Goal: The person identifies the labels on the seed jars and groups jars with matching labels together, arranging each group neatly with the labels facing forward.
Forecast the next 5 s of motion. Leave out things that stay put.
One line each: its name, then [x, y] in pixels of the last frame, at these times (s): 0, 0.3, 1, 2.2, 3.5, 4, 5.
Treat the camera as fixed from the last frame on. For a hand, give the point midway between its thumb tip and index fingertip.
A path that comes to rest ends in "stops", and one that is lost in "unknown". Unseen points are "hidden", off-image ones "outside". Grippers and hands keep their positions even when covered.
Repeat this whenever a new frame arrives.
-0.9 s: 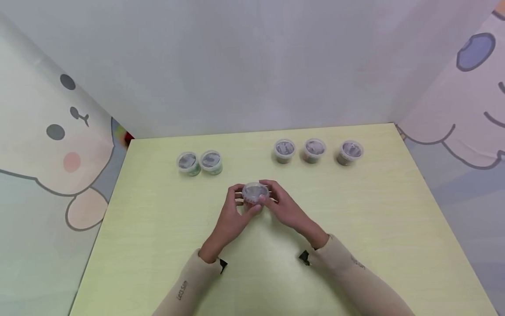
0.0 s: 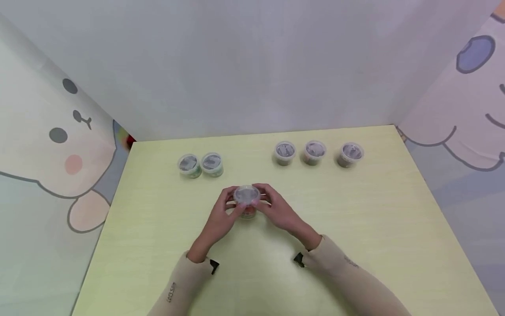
clear lidded seed jar with red label: [247, 198] [226, 198] [191, 197] [184, 189] stops
left hand: [241, 197] [220, 199] [184, 198] [174, 191] [210, 191] [228, 191] [251, 180]
right hand: [251, 195] [229, 196] [192, 195] [184, 188] [258, 184] [274, 180] [295, 169]

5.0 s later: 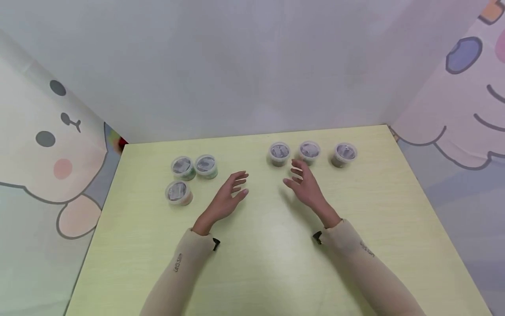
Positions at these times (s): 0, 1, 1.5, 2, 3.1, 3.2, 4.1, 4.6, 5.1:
clear lidded seed jar with purple label: [279, 154] [279, 154] [279, 154] [279, 154] [270, 171] [269, 172] [260, 178] stops
left hand: [246, 182] [263, 164] [269, 157] [273, 156] [262, 168] [261, 169] [256, 176] stops
right hand: [290, 170] [288, 161] [287, 157] [284, 155] [275, 169] [274, 170] [268, 175] stops

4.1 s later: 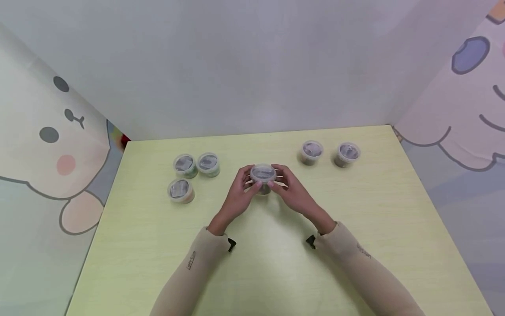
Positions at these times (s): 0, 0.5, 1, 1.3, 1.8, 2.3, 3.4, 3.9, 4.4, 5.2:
clear lidded seed jar with purple label: [263, 177] [264, 179] [264, 181] [260, 180] [263, 181] [263, 183] [259, 186] [255, 183] [250, 181] [235, 190]
left hand: [258, 175] [257, 177] [259, 177] [256, 176] [255, 177] [256, 176] [250, 179] [249, 179] [245, 179] [229, 191]
right hand: [270, 174] [270, 174] [270, 174] [269, 174] [269, 175] [270, 174] [265, 177] [263, 177] [256, 179] [240, 188]

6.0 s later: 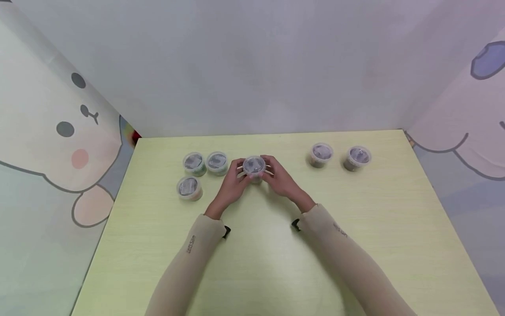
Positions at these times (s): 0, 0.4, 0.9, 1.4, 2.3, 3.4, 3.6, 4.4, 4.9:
left hand: [249, 167] [250, 162] [250, 160] [244, 166] [273, 180] [296, 170] [300, 166] [318, 156] [320, 158]
right hand: [260, 165] [260, 161] [261, 159] [269, 161] [306, 173] [329, 169] [330, 166] [332, 156] [330, 157]

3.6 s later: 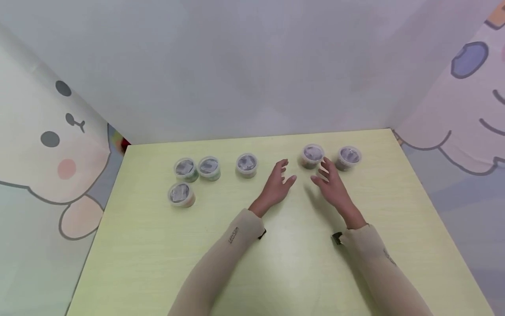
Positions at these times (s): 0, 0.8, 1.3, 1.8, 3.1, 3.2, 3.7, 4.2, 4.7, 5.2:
clear lidded seed jar with red label: [312, 156] [313, 155] [313, 158] [306, 168] [273, 187] [272, 188] [269, 192] stops
left hand: [292, 167] [310, 157] [311, 159] [299, 166] [270, 184] [269, 185] [264, 186] stops
right hand: [321, 167] [323, 157] [321, 158] [313, 166] [280, 185] [279, 186] [277, 185] stops

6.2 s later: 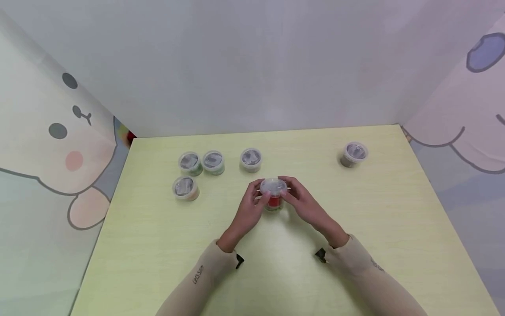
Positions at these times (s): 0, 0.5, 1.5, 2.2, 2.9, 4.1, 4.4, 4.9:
clear lidded seed jar with red label: [273, 192] [273, 193] [265, 197] [242, 198] [221, 193] [210, 189] [209, 189] hidden
left hand: [268, 187] [268, 189] [258, 191] [236, 195] [215, 196] [204, 192] [203, 192] [227, 194]
right hand: [279, 186] [279, 189] [270, 192] [245, 194] [223, 192] [211, 188] [218, 189] [255, 192]

